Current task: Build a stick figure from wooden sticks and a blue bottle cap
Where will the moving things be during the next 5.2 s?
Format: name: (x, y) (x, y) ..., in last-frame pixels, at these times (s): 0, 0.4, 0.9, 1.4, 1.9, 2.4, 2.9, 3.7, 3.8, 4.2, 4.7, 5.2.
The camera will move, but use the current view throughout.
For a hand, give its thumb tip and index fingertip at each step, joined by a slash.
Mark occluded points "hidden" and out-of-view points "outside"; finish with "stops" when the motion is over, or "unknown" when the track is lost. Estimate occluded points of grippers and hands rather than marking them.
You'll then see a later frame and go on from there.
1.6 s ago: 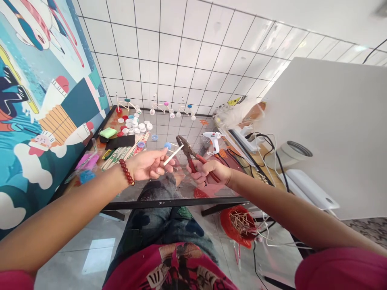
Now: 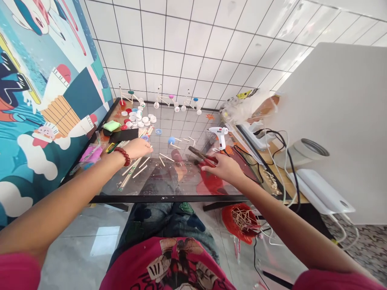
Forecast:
red-handled pliers: (204, 157) (210, 154) (209, 152) (208, 155) (206, 155) (208, 151) (208, 151) (209, 159) (208, 159) (187, 159) (185, 162) (184, 163)
short wooden stick: hidden hidden hidden (167, 140) (173, 155) (174, 156) (177, 161) (175, 154) (173, 153) (172, 161) (172, 163) (172, 165)
white bottle cap: hidden hidden (154, 119) (175, 125) stops
left hand: (153, 152)/(149, 153) (152, 138)/(149, 140) (151, 123)/(151, 121) (171, 141)/(170, 141) (179, 157)/(174, 158) (179, 159)/(175, 157) (182, 165)/(177, 164) (177, 155)/(178, 157) (176, 154)/(177, 157) (179, 155)/(178, 160) (177, 159)/(176, 162) (177, 161)/(176, 163)
right hand: (202, 167)/(210, 160) (208, 165)/(216, 157) (208, 164)/(216, 158) (210, 163)/(215, 159) (209, 163)/(215, 160) (192, 164)/(191, 159) (180, 158)/(179, 162) (215, 168)/(219, 172) (212, 165)/(216, 173) (193, 171)/(187, 170) (190, 176)/(187, 176) (188, 178)/(188, 180)

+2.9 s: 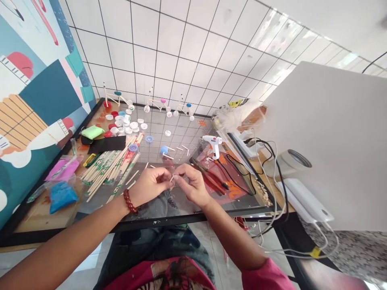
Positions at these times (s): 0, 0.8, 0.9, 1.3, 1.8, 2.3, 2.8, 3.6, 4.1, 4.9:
red-handled pliers: (210, 175) (205, 172) (203, 172) (184, 178) (181, 182) (180, 183) (184, 183) (212, 173) stops
short wooden stick: (172, 179) (169, 170) (167, 169) (166, 179) (165, 180) (165, 182) (166, 182) (170, 173) stops
left hand: (178, 185)/(172, 183) (172, 172)/(173, 174) (171, 170)/(172, 174) (175, 173)/(172, 177) (172, 175)/(171, 179) (171, 177)/(170, 180) (175, 178)/(173, 182) (174, 175)/(171, 174) (172, 178)/(173, 179) (172, 175)/(174, 179)
right hand: (175, 176)/(175, 180) (210, 181)/(214, 185) (208, 179)/(212, 187) (191, 192)/(183, 188) (187, 198)/(183, 196) (184, 200)/(184, 200) (186, 197)/(189, 199) (210, 182)/(214, 179) (211, 183)/(214, 175) (208, 181)/(210, 176)

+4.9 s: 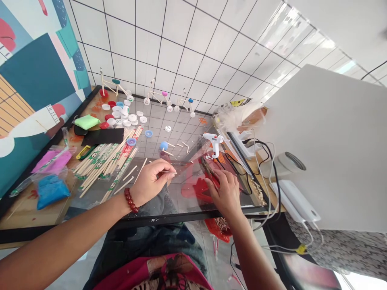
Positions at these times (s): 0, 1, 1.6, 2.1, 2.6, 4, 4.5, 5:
red-handled pliers: (210, 171) (215, 180) stops
short wooden stick: (170, 172) (170, 168) (172, 167) (172, 162) (171, 164) (157, 193) stops
black sandpaper sheet: (105, 136) (105, 136) (105, 136) (105, 136) (105, 136) (67, 167) (72, 169) (67, 159)
left hand: (173, 172)/(174, 175) (170, 167)/(171, 169) (170, 165)/(171, 169) (169, 163)/(169, 162) (165, 165)/(165, 170) (88, 152)/(75, 152) (89, 154)/(73, 155) (77, 143)/(72, 145)
right hand: (207, 178)/(209, 173) (172, 168)/(171, 176) (175, 167)/(174, 179) (179, 160)/(175, 170) (180, 165)/(175, 165) (164, 190)/(161, 192) (166, 187)/(162, 189) (167, 187)/(163, 189)

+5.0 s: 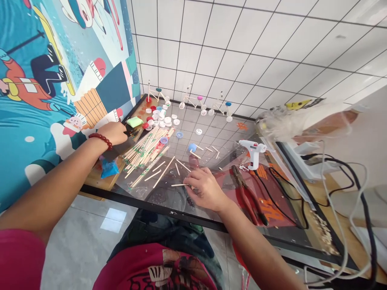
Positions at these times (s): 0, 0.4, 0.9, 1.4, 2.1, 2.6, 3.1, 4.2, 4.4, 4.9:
short wooden stick: (179, 185) (180, 186) (179, 186) hidden hidden hidden (173, 173) stops
black sandpaper sheet: (120, 147) (118, 137) (127, 145) (195, 184) (201, 186) (202, 181) (208, 174) (192, 179) (193, 179) (193, 161)
yellow utility knife: hidden hidden hidden hidden hidden hidden hidden (211, 154) (212, 157) (227, 170)
small green-handled snips: hidden hidden hidden (205, 150) (207, 151) (212, 152) (222, 148) (213, 153) (213, 154) (228, 165)
left hand: (127, 136)/(124, 137) (122, 127)/(117, 129) (137, 139)/(132, 139) (200, 160)/(203, 161) (210, 163)/(217, 165) (209, 162)/(216, 159) unknown
right hand: (189, 185)/(185, 187) (189, 185)/(186, 185) (187, 184)/(186, 185) (201, 178)/(196, 173) (209, 172)/(209, 177) (204, 168)/(209, 171) (211, 165)/(219, 172) (204, 164)/(205, 164) (205, 163)/(207, 164) (208, 167)/(220, 172)

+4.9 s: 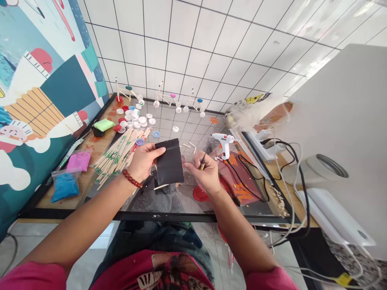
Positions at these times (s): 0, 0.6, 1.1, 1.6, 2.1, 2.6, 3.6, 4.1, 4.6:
black sandpaper sheet: (169, 162) (180, 178) (180, 178) (174, 180) (172, 180) (171, 178) (173, 179) (168, 182) (168, 182)
yellow utility knife: (202, 165) (209, 201) (193, 208) (203, 189) (210, 187) stops
small green-handled snips: (203, 160) (205, 196) (187, 200) (198, 182) (200, 176) stops
left hand: (168, 150)/(162, 151) (165, 196)/(170, 193) (166, 200)/(173, 194) (165, 202)/(170, 203) (164, 200)/(168, 201) (163, 193)/(168, 194) (164, 142)/(169, 140) (171, 142)/(174, 141) (169, 141)/(172, 139)
right hand: (185, 165)/(196, 168) (201, 196)/(194, 194) (190, 201)/(183, 197) (201, 189)/(200, 181) (183, 199)/(181, 199) (182, 191)/(182, 193) (187, 194)/(186, 191) (182, 157)/(180, 153) (179, 150)/(179, 153)

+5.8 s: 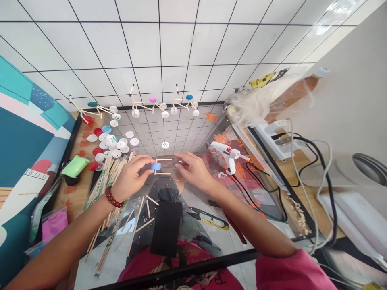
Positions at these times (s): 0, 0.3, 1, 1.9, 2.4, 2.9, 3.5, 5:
small wooden stick piece: (148, 209) (148, 209) (148, 209) (148, 209) (148, 209) (162, 187) (176, 166) (174, 170)
blue bottle cap with stick legs: (156, 167) (156, 168) (155, 172) (155, 177) (150, 176) (119, 171) (156, 174) (160, 174)
left hand: (152, 168)/(155, 163) (152, 169)/(156, 164) (154, 174)/(158, 168) (155, 179)/(150, 168) (153, 181)/(153, 168) (125, 182)/(118, 162) (155, 182)/(157, 169) (162, 179)/(162, 166)
right hand: (177, 164)/(171, 157) (174, 165)/(168, 167) (173, 169)/(169, 172) (196, 173)/(192, 172) (200, 167)/(195, 168) (151, 209)/(149, 211) (180, 169)/(176, 170) (178, 174)/(168, 163)

